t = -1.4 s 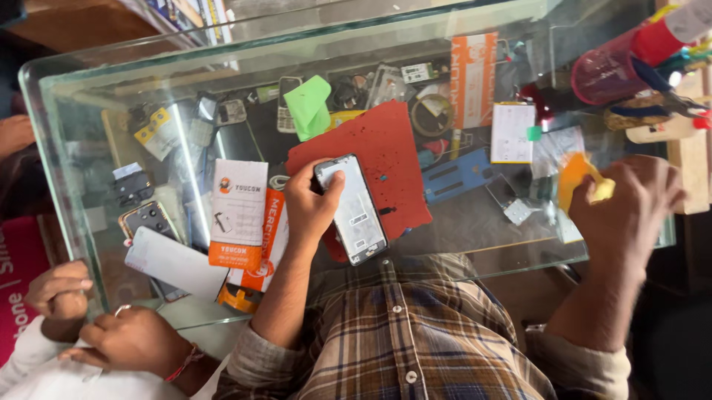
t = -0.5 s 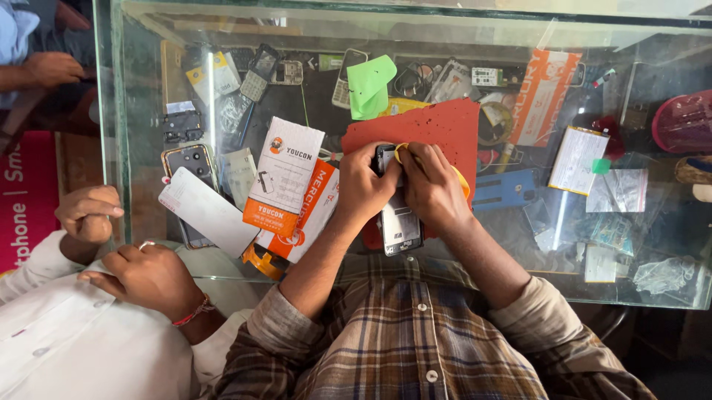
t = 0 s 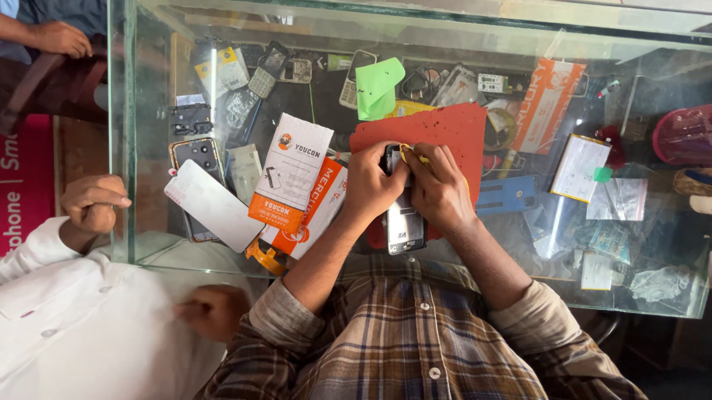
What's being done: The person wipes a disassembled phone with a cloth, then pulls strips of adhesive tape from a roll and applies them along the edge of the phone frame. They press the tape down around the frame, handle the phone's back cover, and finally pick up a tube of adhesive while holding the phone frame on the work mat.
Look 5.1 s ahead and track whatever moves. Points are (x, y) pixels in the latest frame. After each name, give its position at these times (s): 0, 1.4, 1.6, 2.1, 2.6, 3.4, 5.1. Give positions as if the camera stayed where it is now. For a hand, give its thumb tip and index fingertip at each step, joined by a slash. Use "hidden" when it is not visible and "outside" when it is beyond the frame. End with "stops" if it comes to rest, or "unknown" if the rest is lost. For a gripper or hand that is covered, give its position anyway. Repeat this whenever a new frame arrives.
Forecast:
disassembled phone frame: (403, 202) (405, 196) (403, 197) (404, 197) (411, 208) (413, 205) (410, 189)
yellow cloth: (414, 156) (429, 188) (419, 189) (615, 198) (418, 155) (433, 162) (637, 189)
left hand: (406, 158)/(408, 147) (404, 151)/(404, 142) (403, 154)/(403, 146) (404, 158)/(403, 148) (411, 166)/(413, 155) (417, 163)/(418, 154) (390, 170)/(372, 131)
right hand: (418, 174)/(405, 150) (435, 179)/(426, 161) (424, 200)/(420, 184) (622, 209)/(630, 197) (429, 173)/(417, 156) (440, 182)/(432, 166) outside

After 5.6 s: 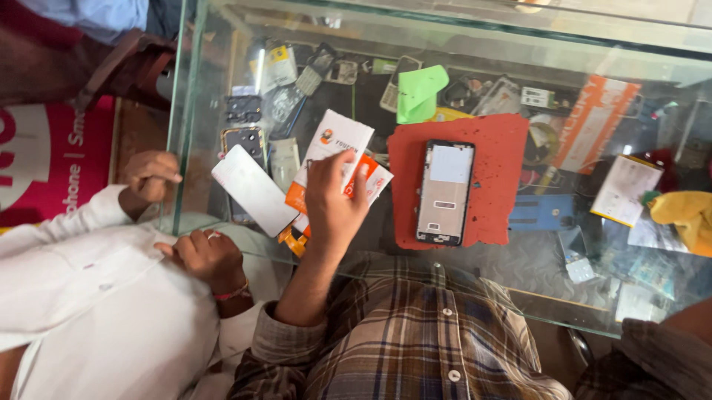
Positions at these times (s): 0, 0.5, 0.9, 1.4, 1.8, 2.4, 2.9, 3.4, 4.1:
disassembled phone frame: (445, 193) (445, 193) (445, 193) (445, 193) (445, 193) (445, 193) (445, 193) (445, 193) (411, 162)
phone display panel with orange flex cable: (254, 190) (255, 183) (258, 191) (377, 172) (466, 199) (479, 249) (476, 247) (475, 219) (433, 207)
red and white adhesive tube: outside (636, 178) (579, 188) (593, 163) (593, 163) (593, 163) (593, 163) (595, 159) (676, 197)
left hand: (361, 168)/(350, 153) (277, 174)/(207, 173) (259, 176)/(222, 162) (353, 172)/(341, 146) (427, 206)/(414, 172) (455, 223)/(473, 215) (480, 247)/(479, 222) (472, 218)/(473, 185) (437, 190)/(430, 178)

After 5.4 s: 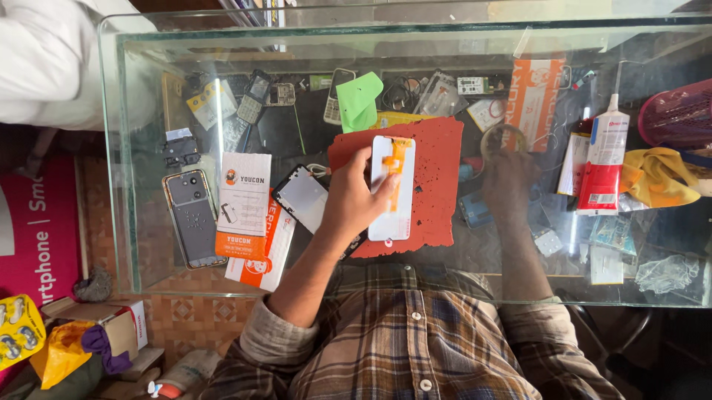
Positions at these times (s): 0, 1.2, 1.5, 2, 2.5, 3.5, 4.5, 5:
roll of masking tape: (504, 144) (439, 266) (440, 253) (438, 249) (412, 215) (418, 216) (507, 287) (523, 291)
left hand: (393, 176)/(380, 160) (420, 283)/(413, 255) (431, 280)/(436, 267) (445, 270)/(450, 251) (428, 255)/(436, 218) (436, 242)/(439, 206) (494, 308)/(500, 293) (495, 303)/(499, 290)
right hand: (484, 153)/(488, 140) (480, 264)/(473, 232) (467, 255)/(469, 209) (464, 234)/(452, 204) (441, 240)/(448, 225) (449, 241)/(469, 211) (546, 281)/(546, 286) (570, 276)/(570, 285)

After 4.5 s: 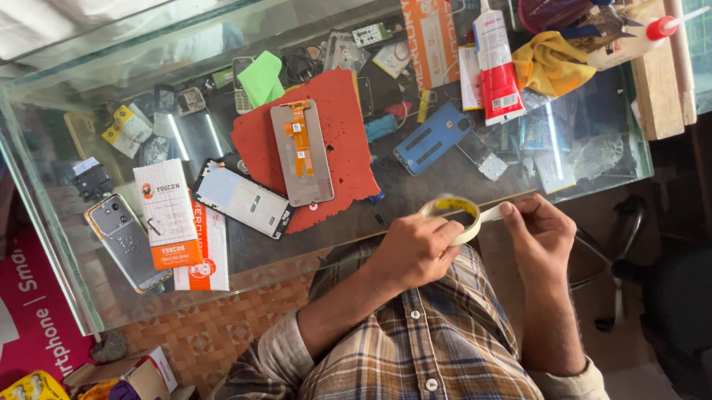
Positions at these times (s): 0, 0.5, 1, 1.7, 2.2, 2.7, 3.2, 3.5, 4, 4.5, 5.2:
roll of masking tape: (451, 220) (465, 219) (472, 229) (472, 225) (476, 228) (476, 229) (475, 230) (480, 234) (475, 235) (474, 236) (473, 230)
left hand: (459, 247)/(458, 230) (459, 241)/(457, 228) (464, 245)/(487, 219) (466, 242)/(489, 216) (464, 244)/(490, 218) (460, 245)/(480, 219) (466, 249)/(483, 218) (477, 260)/(489, 225) (474, 258)/(485, 228) (471, 259)/(484, 228) (461, 250)/(476, 212)
right hand: (505, 207)/(507, 211) (531, 195)/(534, 204) (534, 199)/(544, 213) (535, 196)/(548, 225) (510, 201)/(503, 227) (503, 204)/(503, 207) (541, 196)/(519, 204) (519, 198)/(504, 207) (511, 203)/(514, 205) (488, 210)/(480, 215) (531, 191)/(527, 201)

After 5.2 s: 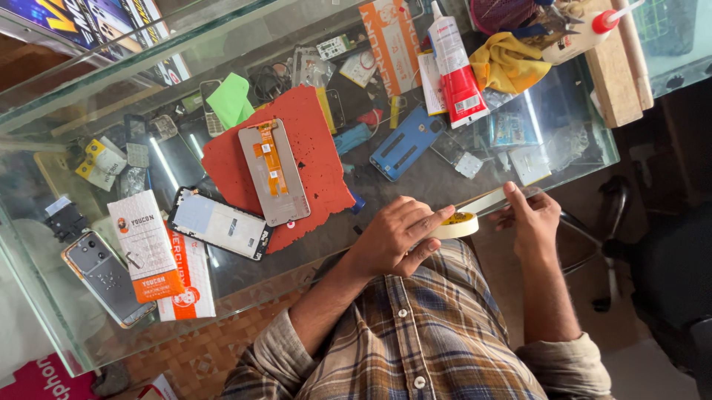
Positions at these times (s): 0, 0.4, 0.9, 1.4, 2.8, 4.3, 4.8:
roll of masking tape: (452, 224) (453, 221) (456, 231) (451, 221) (436, 222) (446, 213) (447, 219)
small dark shiny part: hidden hidden hidden hidden hidden (558, 118) (607, 24)
left hand: (442, 245)/(452, 207) (443, 242)/(455, 209) (450, 259)/(465, 234) (443, 242)/(450, 210) (429, 241)/(430, 212) (434, 226)/(431, 201) (438, 241)/(427, 214)
right hand: (508, 180)/(505, 190) (504, 182)/(508, 196) (501, 177)/(496, 205) (534, 157)/(553, 171) outside (578, 130)/(578, 133) (625, 36)/(618, 29)

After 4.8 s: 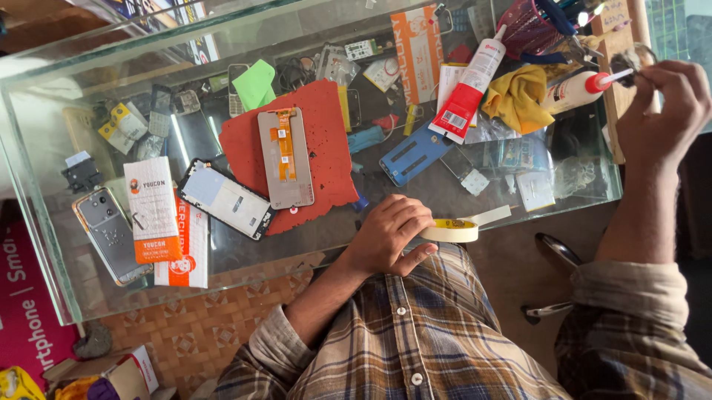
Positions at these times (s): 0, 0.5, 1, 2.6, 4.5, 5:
right hand: (648, 78)/(641, 70) (580, 58)/(577, 44) unknown

